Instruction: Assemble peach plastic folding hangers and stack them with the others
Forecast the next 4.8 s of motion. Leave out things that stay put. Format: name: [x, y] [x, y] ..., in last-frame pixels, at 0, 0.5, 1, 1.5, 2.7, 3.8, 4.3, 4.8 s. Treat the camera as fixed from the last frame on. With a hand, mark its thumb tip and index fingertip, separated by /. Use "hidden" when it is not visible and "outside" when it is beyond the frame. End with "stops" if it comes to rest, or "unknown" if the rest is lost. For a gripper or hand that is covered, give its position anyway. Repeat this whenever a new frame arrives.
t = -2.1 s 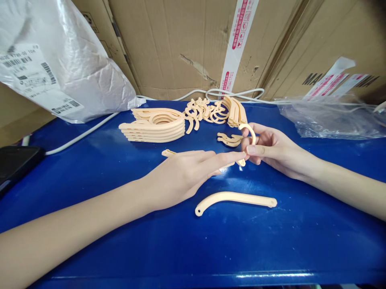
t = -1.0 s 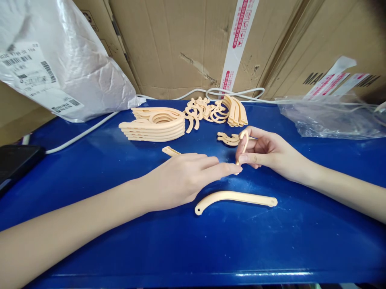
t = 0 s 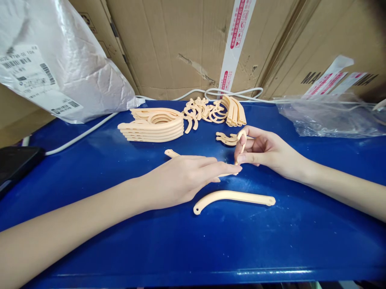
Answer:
peach plastic hanger hook: [245, 140] [244, 141] [247, 139] [249, 138] [207, 129] [216, 133] [219, 138] [223, 140]
peach plastic hanger arm: [174, 155] [175, 155] [172, 151] [168, 154] [178, 178] [178, 185] [176, 187] [175, 190]
peach plastic hanger arm: [233, 195] [233, 195] [233, 195] [233, 195] [229, 191] [247, 185] [242, 172] [238, 173]
left hand: [217, 179]/[238, 173] [220, 180]/[238, 174] [216, 176]/[233, 169] [216, 172]/[230, 161] [215, 151]/[213, 161] [219, 154]/[226, 163] [218, 157]/[225, 171] [219, 163]/[229, 169]
right hand: [236, 160]/[241, 148] [237, 162]/[242, 149] [234, 158]/[240, 147] [236, 155]/[230, 134] [233, 202]/[227, 192] [240, 205]/[234, 183] [232, 181]/[227, 177] [232, 179]/[224, 171]

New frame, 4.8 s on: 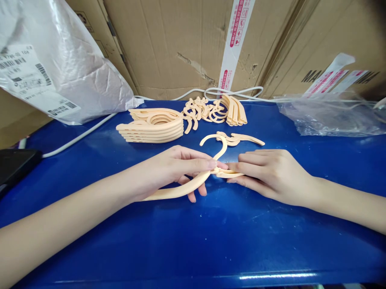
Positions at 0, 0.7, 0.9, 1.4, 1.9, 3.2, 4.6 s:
peach plastic hanger hook: [224, 141] [222, 142] [221, 139] [220, 139] [216, 136] [210, 133] [213, 132]
left hand: [220, 165]/[230, 170] [225, 164]/[224, 174] [228, 167]/[224, 175] [227, 165]/[222, 175] [219, 164]/[215, 172] [219, 167]/[230, 164] [217, 154]/[229, 161]
right hand: [233, 180]/[225, 172] [234, 181]/[226, 170] [234, 182]/[224, 170] [234, 183]/[223, 169] [235, 183]/[221, 168] [237, 173]/[231, 166] [234, 176]/[225, 166]

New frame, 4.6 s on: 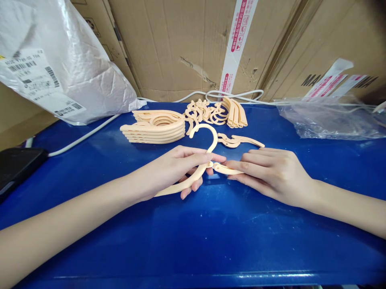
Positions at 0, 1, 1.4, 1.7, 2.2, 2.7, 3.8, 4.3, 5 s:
peach plastic hanger hook: [214, 133] [221, 137] [221, 138] [221, 139] [221, 139] [222, 142] stops
peach plastic hanger arm: [177, 188] [179, 189] [179, 190] [178, 191] [179, 191] [185, 191] stops
left hand: [218, 155]/[229, 162] [219, 163]/[228, 170] [219, 166]/[225, 175] [221, 166]/[221, 177] [221, 167]/[222, 176] [229, 171]/[221, 181] [227, 168]/[221, 182] [226, 170]/[220, 183] [223, 169]/[221, 181]

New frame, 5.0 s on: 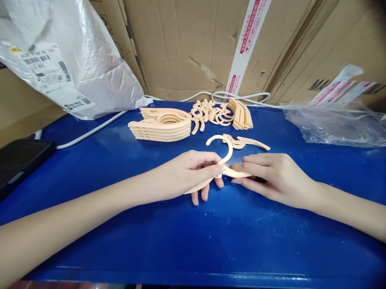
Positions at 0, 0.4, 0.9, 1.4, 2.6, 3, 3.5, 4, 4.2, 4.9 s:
left hand: [230, 169]/[227, 180] [234, 169]/[227, 181] [233, 169]/[227, 182] [234, 170]/[227, 182] [230, 167]/[236, 168] [230, 166]/[238, 164] [229, 167]/[238, 165] [229, 169]/[239, 168] stops

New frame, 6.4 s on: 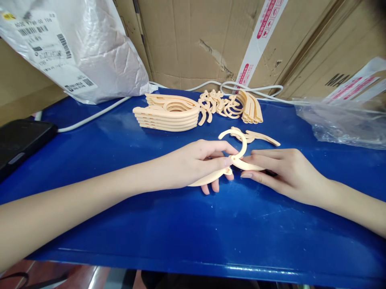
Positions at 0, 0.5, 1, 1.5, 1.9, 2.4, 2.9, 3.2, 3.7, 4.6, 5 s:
peach plastic hanger arm: [258, 168] [257, 169] [257, 169] [258, 169] [258, 169] [257, 169] [259, 169] [262, 170] [264, 161] [260, 158] [259, 146]
left hand: [237, 162]/[243, 163] [242, 165]/[241, 167] [240, 163]/[241, 167] [240, 161]/[239, 166] [239, 161]/[239, 168] [238, 165]/[240, 165] [238, 163]/[240, 162] [240, 161]/[236, 162] [239, 162]/[240, 163] [238, 174]/[240, 171] [234, 173]/[236, 171]
right hand: [246, 176]/[236, 167] [247, 175]/[234, 165] [247, 174]/[234, 163] [247, 173]/[235, 164] [246, 174]/[237, 167] [246, 175]/[235, 166] [248, 175]/[234, 165] [248, 175]/[236, 165] [254, 166]/[245, 159] [256, 164]/[244, 154] [249, 165]/[242, 157]

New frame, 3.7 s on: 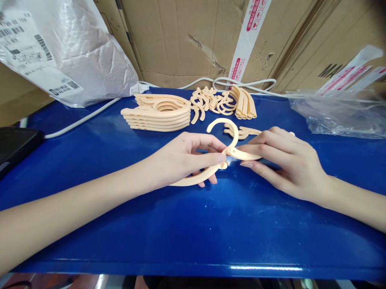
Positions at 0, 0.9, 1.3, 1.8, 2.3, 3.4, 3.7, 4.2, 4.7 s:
peach plastic hanger hook: [235, 129] [236, 137] [232, 138] [232, 138] [232, 138] [234, 140] [233, 138] [237, 139] [235, 142]
peach plastic hanger arm: [189, 181] [193, 185] [193, 185] [192, 185] [193, 185] [194, 185] [192, 185] [193, 186] [193, 189]
peach plastic hanger arm: [255, 157] [252, 154] [250, 143] [244, 142] [239, 144] [233, 147] [234, 157] [234, 155] [237, 152]
left hand: [230, 160]/[231, 161] [229, 173]/[231, 169] [225, 171]/[227, 170] [227, 168]/[229, 170] [229, 165]/[228, 170] [229, 166]/[228, 173] [229, 167]/[227, 171] [230, 170]/[233, 170] [230, 175]/[227, 139]
right hand: [246, 163]/[237, 156] [248, 161]/[235, 152] [241, 163]/[235, 154] [242, 161]/[234, 155] [243, 161]/[232, 156] [241, 162]/[233, 159] [245, 162]/[232, 161] [239, 170]/[235, 165] [239, 170]/[237, 165]

